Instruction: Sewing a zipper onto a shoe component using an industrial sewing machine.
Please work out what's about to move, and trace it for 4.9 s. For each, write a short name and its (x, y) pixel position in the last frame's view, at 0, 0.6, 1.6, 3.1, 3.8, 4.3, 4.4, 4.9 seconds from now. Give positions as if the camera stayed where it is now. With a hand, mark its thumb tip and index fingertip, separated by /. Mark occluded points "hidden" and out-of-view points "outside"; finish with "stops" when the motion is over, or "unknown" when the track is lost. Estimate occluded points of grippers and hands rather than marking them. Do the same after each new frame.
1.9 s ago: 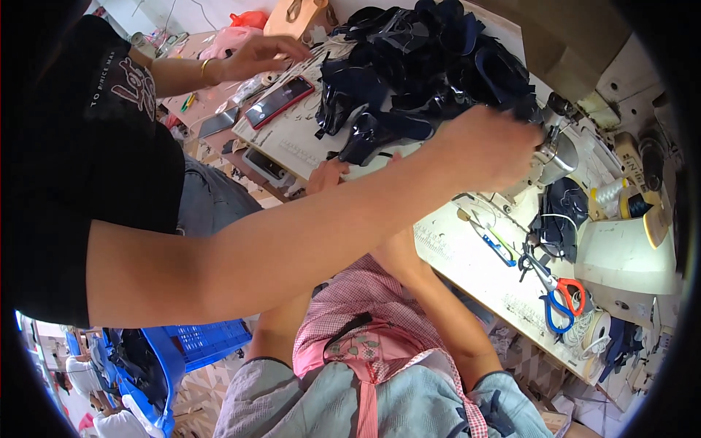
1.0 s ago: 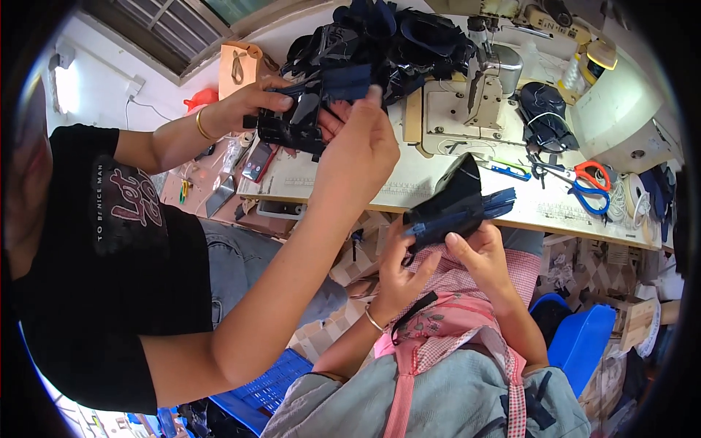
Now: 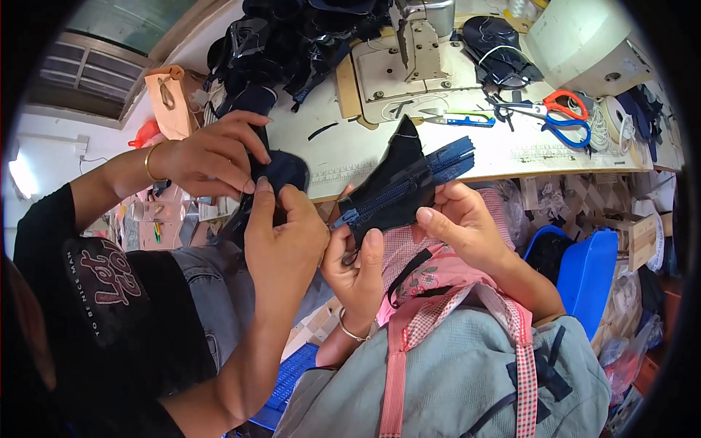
glossy black shoe upper with blue zipper: (396, 186) (402, 174) (396, 164) stops
left hand: (376, 233)/(361, 207) (378, 217)/(368, 206) (384, 211)/(372, 199) (391, 213)/(383, 197) stops
right hand: (423, 215)/(414, 198) (424, 203)/(418, 187) (417, 191)/(419, 184) (423, 189)/(418, 181) stops

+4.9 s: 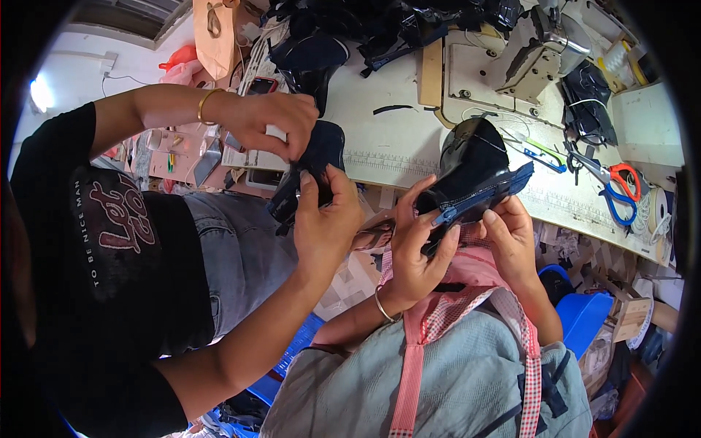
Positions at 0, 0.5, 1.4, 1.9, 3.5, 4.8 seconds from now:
glossy black shoe upper with blue zipper: (471, 176) (471, 177) (494, 186) (495, 196) (454, 194) (413, 124)
left hand: (454, 229)/(449, 209) (454, 231)/(451, 211) (451, 223)/(449, 199) (350, 158)/(395, 151) (399, 209)/(417, 210) (437, 168)/(436, 151)
right hand: (485, 212)/(483, 204) (485, 212)/(483, 203) (497, 219)/(492, 196) (513, 225)/(519, 188) (501, 202)/(494, 192) (454, 168)/(441, 174)

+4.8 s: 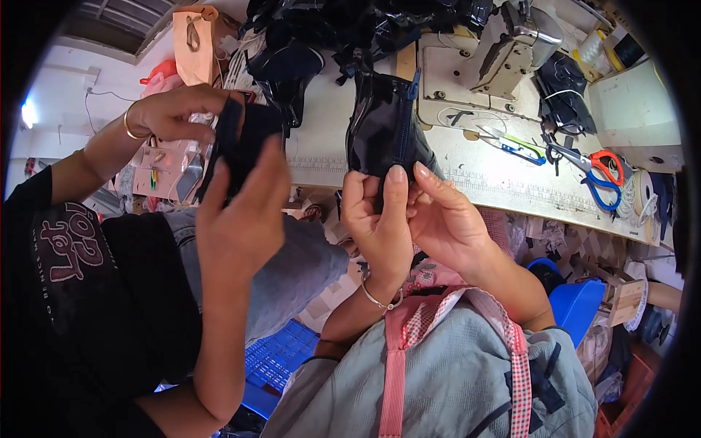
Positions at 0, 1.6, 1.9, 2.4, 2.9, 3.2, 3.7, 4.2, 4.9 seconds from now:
glossy black shoe upper with blue zipper: (387, 127) (356, 112) stops
glossy black shoe upper with blue zipper: (241, 148) (295, 150) (307, 164) (518, 171) (521, 300) (504, 312) (481, 293) (478, 265) (497, 256)
left hand: (413, 168)/(411, 152) (339, 146)/(328, 140) (370, 162)/(344, 151) (342, 188)/(342, 170) (500, 287)/(502, 264) (499, 297)/(487, 287) (485, 277)/(471, 275) (476, 254)/(460, 246) (484, 249)/(472, 235)
right hand: (430, 168)/(418, 174) (349, 134)/(355, 107) (333, 151)/(329, 144) (536, 174)/(534, 136) (530, 289)/(526, 251) (513, 288)/(514, 260) (542, 166)/(545, 147) (525, 162)/(527, 147) (503, 247)/(509, 239)

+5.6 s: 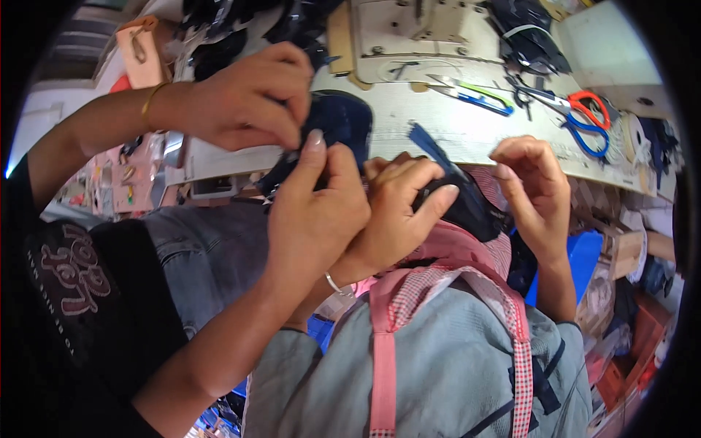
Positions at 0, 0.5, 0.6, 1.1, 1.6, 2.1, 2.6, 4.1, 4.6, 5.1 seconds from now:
glossy black shoe upper with blue zipper: (464, 199) (443, 193) (446, 194) (450, 200) (454, 200) (447, 195) (457, 207) (461, 238) (450, 239) (448, 251)
left hand: (448, 199)/(429, 190) (448, 194)/(435, 188) (447, 195)/(436, 190) (446, 197)/(440, 192) (384, 219)/(370, 215) (402, 218)/(387, 215) (449, 204)/(430, 195) (452, 235)/(454, 220) (440, 226)/(435, 216) (434, 248)/(438, 226)
right hand: (499, 170)/(502, 160) (467, 195)/(471, 181) (467, 197)/(470, 182) (469, 201)/(469, 186) (502, 160)/(507, 151) (550, 162)/(549, 135) (468, 195)/(467, 169) (475, 225)/(475, 211) (458, 229)/(482, 214) (459, 222)/(439, 214)

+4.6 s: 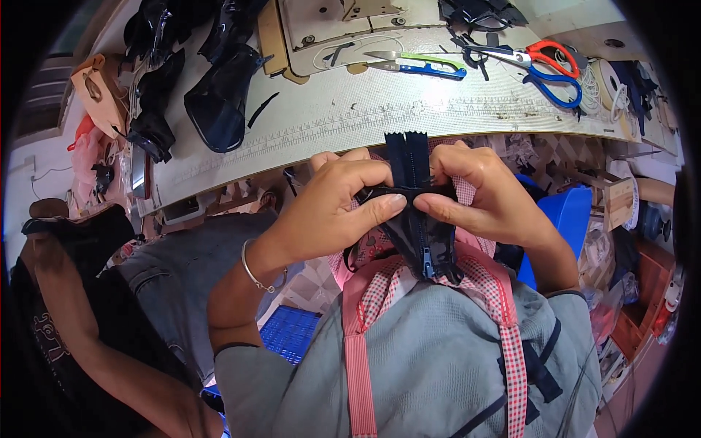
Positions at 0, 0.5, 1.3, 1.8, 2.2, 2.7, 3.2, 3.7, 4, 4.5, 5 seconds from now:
glossy black shoe upper with blue zipper: (416, 222) (417, 235) (420, 250) (421, 250) (414, 257) (402, 218) (426, 263) (453, 221) (459, 177) (420, 28) outside
left hand: (402, 210)/(397, 200) (402, 234)/(402, 209) (412, 238)/(398, 226) (395, 255)/(377, 228) (401, 256)/(398, 234) (389, 271)/(402, 269) (408, 257)/(407, 259) (430, 204)/(418, 191) (445, 163)/(428, 152) outside/(375, 2) outside
right hand: (423, 210)/(448, 189) (421, 202)/(400, 197) (424, 222)/(423, 209) (429, 230)/(421, 204) (427, 245)/(431, 225) (437, 293)/(440, 291) (442, 281)/(454, 233) (465, 221)/(481, 186) (474, 184)/(490, 151) (430, 13)/outside outside

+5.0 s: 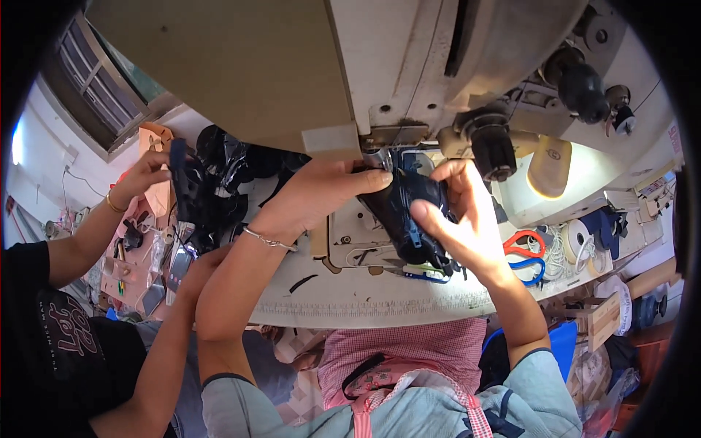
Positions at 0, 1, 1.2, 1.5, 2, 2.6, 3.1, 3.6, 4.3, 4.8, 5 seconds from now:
glossy black shoe upper with blue zipper: (409, 214) (397, 203) (398, 202) (395, 202) (393, 202) (399, 200) (396, 197) (400, 197) (401, 191) stops
left hand: (390, 178)/(391, 173) (378, 176)/(381, 169) (382, 177)/(385, 170) (381, 178)/(382, 173) (374, 172)/(377, 167) (397, 238)/(391, 207) (378, 236)/(394, 209) (382, 227)/(394, 199) (385, 226)/(400, 193) (382, 217)/(395, 185) (379, 212)/(389, 184)
right hand: (417, 211)/(434, 178) (438, 236)/(419, 200) (434, 236)/(419, 201) (438, 239)/(417, 204) (438, 232)/(418, 196) (432, 243)/(411, 205) (428, 241)/(413, 205) (428, 237)/(415, 198) (430, 229)/(417, 189) (431, 227)/(415, 184) (428, 226)/(412, 181)

